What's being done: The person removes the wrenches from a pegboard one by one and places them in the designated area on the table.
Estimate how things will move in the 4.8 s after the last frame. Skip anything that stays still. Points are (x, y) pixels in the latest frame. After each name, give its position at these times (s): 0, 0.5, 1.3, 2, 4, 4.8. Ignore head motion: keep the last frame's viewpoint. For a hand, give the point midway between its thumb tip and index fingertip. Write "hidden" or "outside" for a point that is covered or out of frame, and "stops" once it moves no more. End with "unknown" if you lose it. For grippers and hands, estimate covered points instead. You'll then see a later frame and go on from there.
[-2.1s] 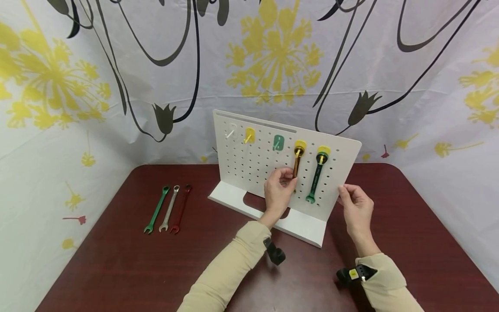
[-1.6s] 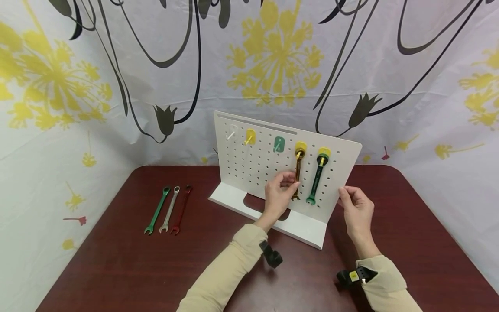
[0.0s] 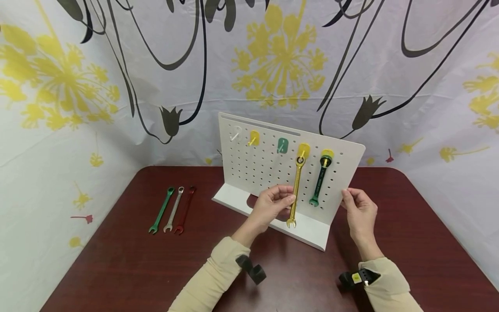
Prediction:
gold wrench: (296, 191) (294, 189) (275, 195) (235, 202) (150, 209) (151, 210)
left hand: (299, 195) (298, 192) (279, 199) (240, 204) (153, 209) (154, 210)

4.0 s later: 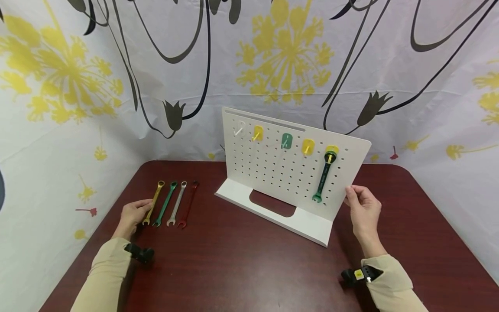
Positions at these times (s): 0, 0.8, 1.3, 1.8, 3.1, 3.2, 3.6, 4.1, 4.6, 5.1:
left hand: (157, 203) (157, 204) (157, 204) (157, 204) (163, 192) (170, 189) (205, 183) (252, 187) (292, 190) (314, 184)

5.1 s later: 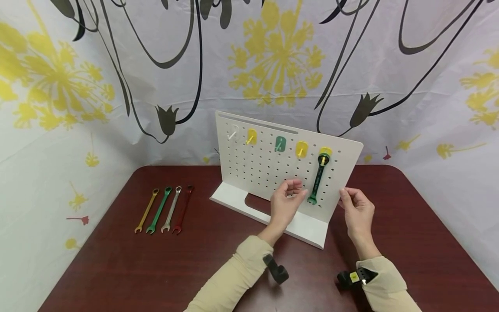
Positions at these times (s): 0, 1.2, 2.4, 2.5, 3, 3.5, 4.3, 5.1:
large green wrench: (318, 179) (318, 180) (319, 183) (319, 185) (318, 189) (317, 194) (315, 200) (315, 198)
left hand: (308, 187) (322, 182) (324, 187) (324, 189) (322, 193) (321, 197) (319, 202) (319, 201)

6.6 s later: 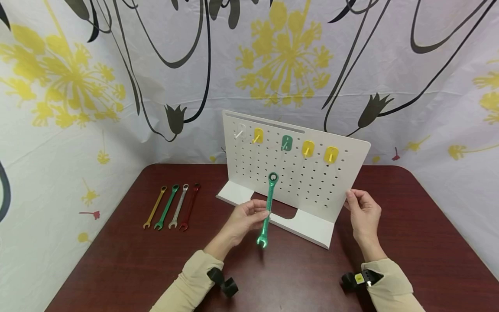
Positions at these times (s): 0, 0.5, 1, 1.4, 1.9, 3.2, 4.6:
large green wrench: (268, 209) (244, 208) (225, 205) (208, 205) (188, 203) (150, 204) (143, 209)
left hand: (274, 211) (249, 208) (229, 205) (213, 203) (192, 201) (156, 201) (145, 207)

